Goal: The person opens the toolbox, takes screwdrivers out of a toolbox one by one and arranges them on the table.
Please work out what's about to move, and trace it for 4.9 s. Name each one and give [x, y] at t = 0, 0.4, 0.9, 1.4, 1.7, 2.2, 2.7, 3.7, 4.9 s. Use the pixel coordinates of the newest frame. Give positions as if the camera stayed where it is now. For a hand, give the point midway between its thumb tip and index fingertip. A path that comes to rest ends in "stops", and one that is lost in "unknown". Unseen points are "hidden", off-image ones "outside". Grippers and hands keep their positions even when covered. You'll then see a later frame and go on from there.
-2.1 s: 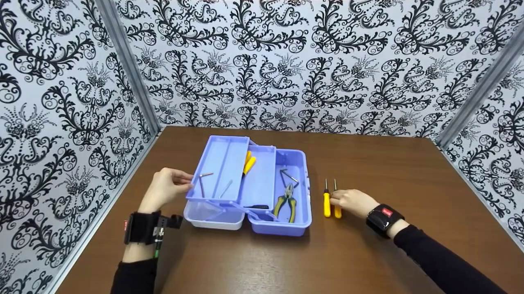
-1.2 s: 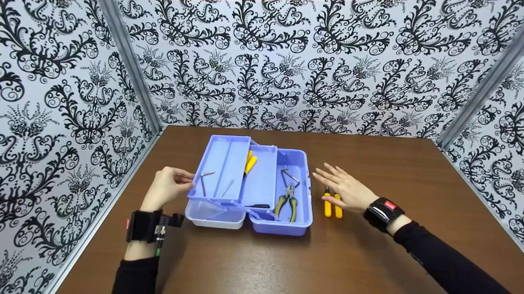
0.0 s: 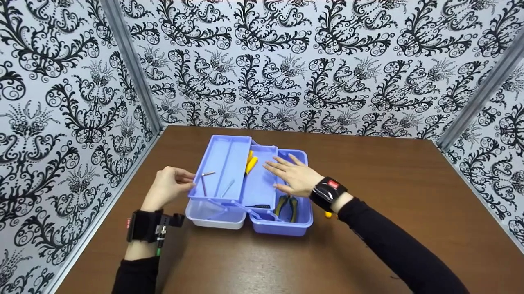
yellow-handled screwdriver: [249, 169] [249, 169] [248, 170] [251, 175] [254, 180] [257, 177] [280, 167] [331, 166] [348, 203]
right hand: [270, 177] [260, 175] [251, 180] [260, 178] [260, 178] [264, 173] [286, 169] [335, 175] [350, 207]

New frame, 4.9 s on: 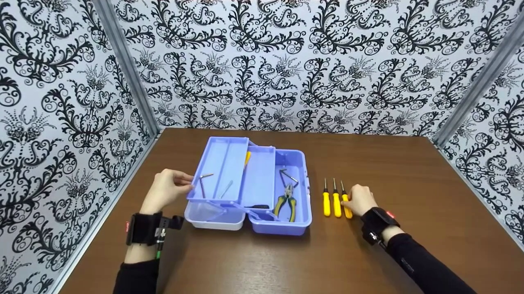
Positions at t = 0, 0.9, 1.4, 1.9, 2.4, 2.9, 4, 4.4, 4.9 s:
yellow-handled screwdriver: [247, 158] [247, 158] [247, 158] [247, 158] [247, 158] [247, 158] [247, 166] [247, 169] [256, 177]
right hand: [348, 205] [353, 199] [348, 181] [329, 175] [300, 170] [275, 171] [248, 169] [252, 168] [259, 172]

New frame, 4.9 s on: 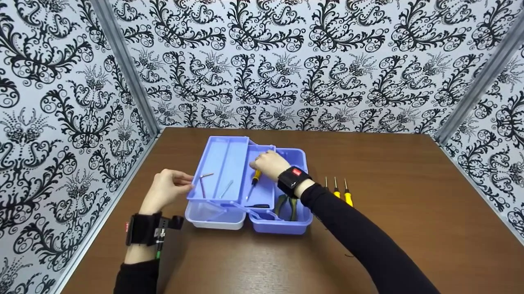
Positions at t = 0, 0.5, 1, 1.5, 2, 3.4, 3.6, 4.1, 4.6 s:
yellow-handled screwdriver: [256, 176] [261, 173] [274, 170] [293, 164] [323, 163] [359, 201] stops
right hand: [260, 171] [266, 166] [282, 168] [299, 170] [328, 175] [363, 210] [362, 211] [362, 210] [364, 194]

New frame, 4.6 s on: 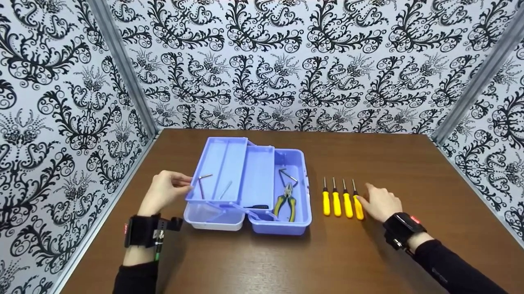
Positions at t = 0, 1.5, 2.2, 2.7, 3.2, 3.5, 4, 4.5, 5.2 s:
right hand: [363, 194] [312, 180] [276, 189] [256, 198] [253, 203] [252, 203] [257, 203] [257, 207] [261, 207]

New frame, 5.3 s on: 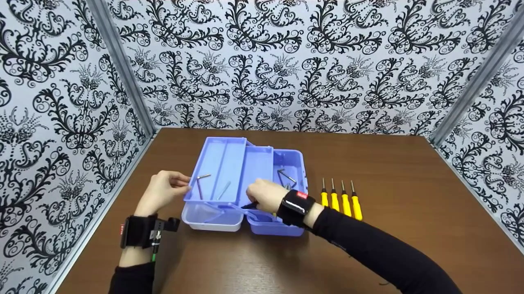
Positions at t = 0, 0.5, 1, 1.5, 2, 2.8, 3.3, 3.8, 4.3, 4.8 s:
black-handled screwdriver: [251, 205] [268, 190] [310, 179] [350, 175] [367, 199] [366, 200] stops
left hand: [191, 187] [192, 187] [191, 187] [191, 187] [191, 187] [191, 187] [191, 186] [184, 191] [191, 209] [189, 198]
right hand: [260, 205] [278, 190] [313, 186] [353, 185] [369, 208] [371, 207] [326, 188] [309, 189] [303, 197] [301, 200]

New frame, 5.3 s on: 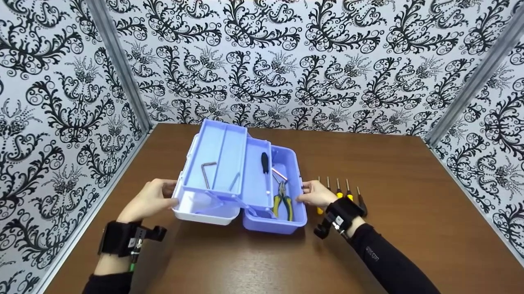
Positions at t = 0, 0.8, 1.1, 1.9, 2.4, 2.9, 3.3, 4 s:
light blue plastic toolbox with fold-out trays: [241, 179] [238, 183] [238, 185] [236, 189] stops
black-handled screwdriver: [265, 170] [265, 170] [265, 170] [265, 170] [265, 170] [254, 174] [251, 169] [244, 162]
left hand: [184, 196] [181, 204] [181, 208] [181, 196] [181, 184] stops
right hand: [296, 198] [293, 197] [293, 196] [293, 195] [289, 176] [259, 169] [257, 173] [254, 171]

